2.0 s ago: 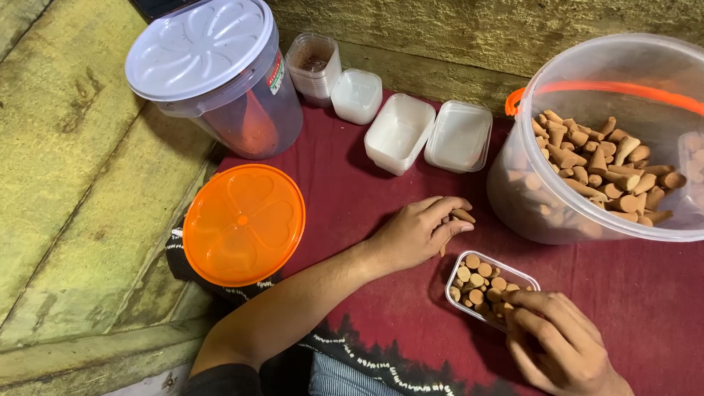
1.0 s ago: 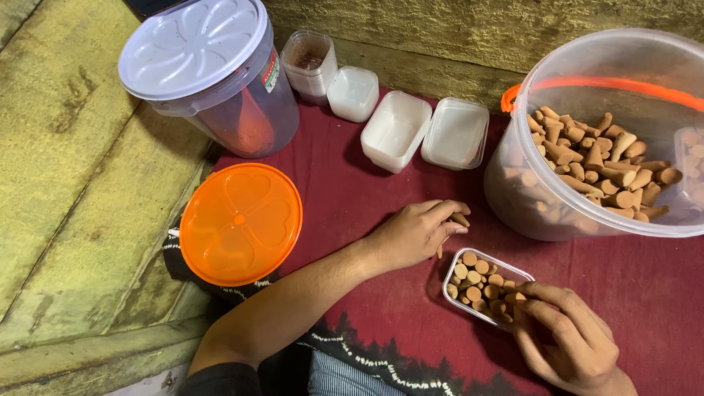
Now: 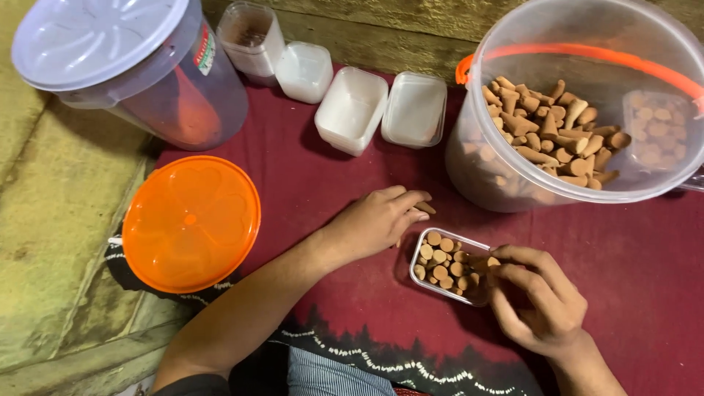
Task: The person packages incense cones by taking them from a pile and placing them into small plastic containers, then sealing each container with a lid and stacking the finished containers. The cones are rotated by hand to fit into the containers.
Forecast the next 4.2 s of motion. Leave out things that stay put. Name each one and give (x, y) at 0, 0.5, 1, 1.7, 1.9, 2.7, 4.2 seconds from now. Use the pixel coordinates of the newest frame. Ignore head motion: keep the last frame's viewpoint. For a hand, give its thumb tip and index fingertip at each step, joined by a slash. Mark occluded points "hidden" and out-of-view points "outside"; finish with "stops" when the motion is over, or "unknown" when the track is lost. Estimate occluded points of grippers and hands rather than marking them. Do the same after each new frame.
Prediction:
brown incense cone: (487, 264) (460, 275) (429, 272) (423, 270) (422, 269) hidden hidden
brown incense cone: (425, 208) (428, 210) (430, 213) (428, 213) (428, 213) (427, 215) (449, 238)
left hand: (420, 212)/(429, 197) (427, 222)/(429, 200) (429, 224)/(431, 200) (426, 226)/(433, 207) (426, 226)/(432, 206) (425, 223)/(430, 205) (435, 232)/(465, 229)
right hand: (494, 276)/(500, 272) (469, 292)/(471, 281) (434, 291)/(431, 276) (418, 285)/(417, 267) (419, 286)/(417, 266) (421, 298)/(417, 264) (456, 255)/(464, 247)

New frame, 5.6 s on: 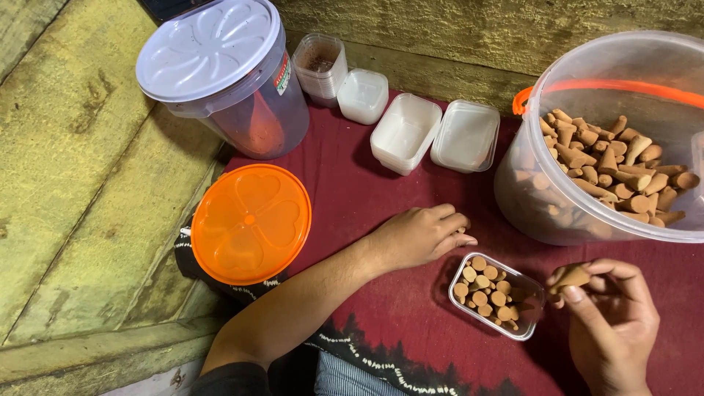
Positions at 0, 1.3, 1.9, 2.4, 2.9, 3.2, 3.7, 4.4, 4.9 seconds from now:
brown incense cone: (570, 279) (519, 300) (517, 303) (514, 300) stops
right hand: (567, 294)/(587, 271) (521, 314)/(527, 310) (515, 322)/(522, 314) (517, 319)/(516, 305) (515, 322)/(520, 312) (529, 325)/(519, 312) (517, 320)/(519, 311) (517, 315)/(519, 306) (518, 316)/(513, 304)

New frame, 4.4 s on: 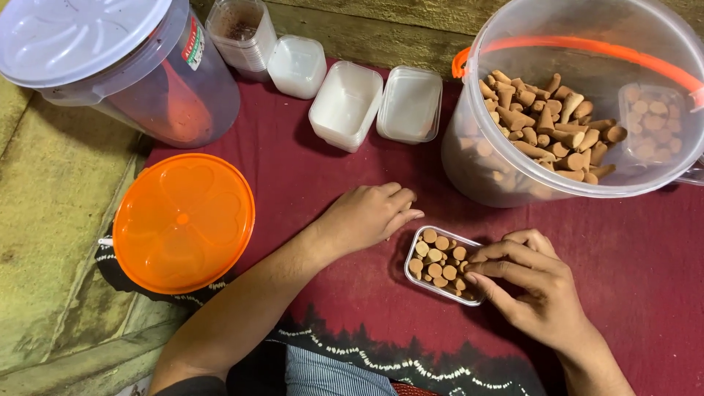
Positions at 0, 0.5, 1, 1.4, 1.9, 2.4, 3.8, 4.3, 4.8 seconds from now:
pale tan incense cone: hidden hidden hidden (408, 202) (436, 241) (459, 269) (463, 258) (461, 256) (456, 258)
left hand: (420, 217)/(406, 205) (420, 216)/(404, 208) (420, 217)/(403, 207) (423, 199)/(421, 199) (443, 245)/(454, 233) (447, 279)/(453, 249) (423, 199)/(400, 193) (420, 200)/(401, 194) (421, 204)/(407, 197)
right hand: (469, 281)/(470, 273) (470, 281)/(464, 271) (468, 277)/(466, 269) (490, 260)/(487, 249) (460, 280)/(479, 251) (449, 285)/(471, 255) (468, 269)/(476, 267) (466, 268)/(474, 264) (457, 270)/(464, 266)

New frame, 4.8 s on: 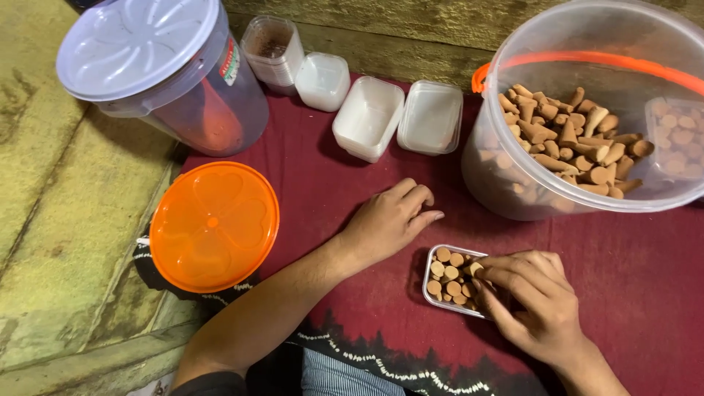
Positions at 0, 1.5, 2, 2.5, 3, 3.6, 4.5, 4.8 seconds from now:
tan incense cone: hidden hidden (419, 215) (418, 215) (420, 216) (422, 216) (438, 213) (446, 240)
left hand: (439, 215)/(425, 208) (439, 220)/(429, 209) (440, 221)/(430, 209) (440, 221)/(428, 208) (439, 223)/(428, 210) (439, 224)/(427, 212) (447, 236)/(436, 206) (454, 251)/(455, 234)
right hand: (475, 282)/(482, 278) (466, 288)/(467, 277) (466, 283)/(470, 277) (463, 282)/(473, 282) (465, 280)/(477, 283) (465, 281)/(473, 278) (482, 271)/(487, 254) (482, 272)/(489, 249)

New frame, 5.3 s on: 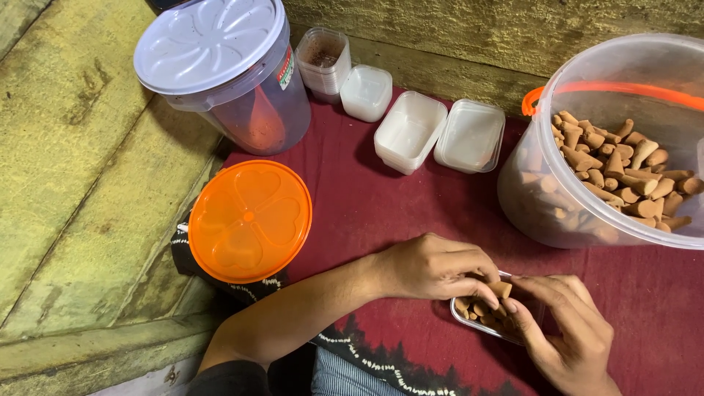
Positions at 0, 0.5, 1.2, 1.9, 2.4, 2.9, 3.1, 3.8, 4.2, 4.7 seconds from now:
tan incense cone: (498, 289) (500, 294) (506, 296) (505, 295) (504, 297) (503, 296) (503, 295) (513, 291) (509, 295) (486, 306)
left hand: (494, 302)/(497, 283) (494, 308)/(500, 291) (466, 229)/(491, 230) (492, 257)/(482, 239) (487, 240)/(484, 222) (477, 230)/(490, 225) (481, 234)/(484, 227) (488, 240)/(491, 229) (492, 246)/(495, 234) (492, 250)/(496, 238)
right hand: (506, 300)/(517, 283) (502, 303)/(517, 298) (517, 303)/(528, 301) (514, 302)/(522, 301) (513, 306)/(521, 303) (511, 307)/(520, 302) (510, 307)/(521, 303) (524, 301)/(538, 299) (515, 305)/(526, 303) (495, 318)/(499, 314)

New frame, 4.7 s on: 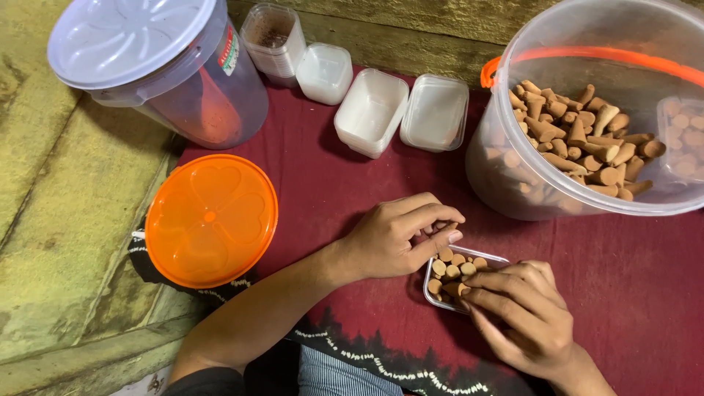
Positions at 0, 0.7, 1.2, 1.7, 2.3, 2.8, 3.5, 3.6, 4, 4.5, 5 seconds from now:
tan incense cone: (455, 289) (449, 300) (445, 300) (444, 300) (441, 297) hidden hidden hidden hidden hidden hidden
orange-brown incense cone: (447, 227) hidden hidden hidden hidden hidden (468, 280) (472, 280) (497, 275) (498, 294) (480, 301)
left hand: (457, 233)/(460, 220) (451, 234)/(462, 222) (448, 234)/(462, 232) (439, 243)/(456, 240) (442, 252)/(449, 245) (446, 236)/(456, 235) (464, 273)/(459, 265) (466, 274)/(462, 269) (467, 264)/(467, 246) (465, 290)/(475, 250) (458, 297)/(476, 255)
right hand: (464, 301)/(468, 296) (456, 317)/(456, 307) (445, 312)/(452, 308) (446, 311)/(447, 306) (439, 308)/(449, 305) (436, 307)/(446, 310) (466, 290)/(485, 274) (468, 289)/(492, 281) (509, 277)/(522, 272) (509, 296)/(520, 290) (490, 309)/(492, 301)

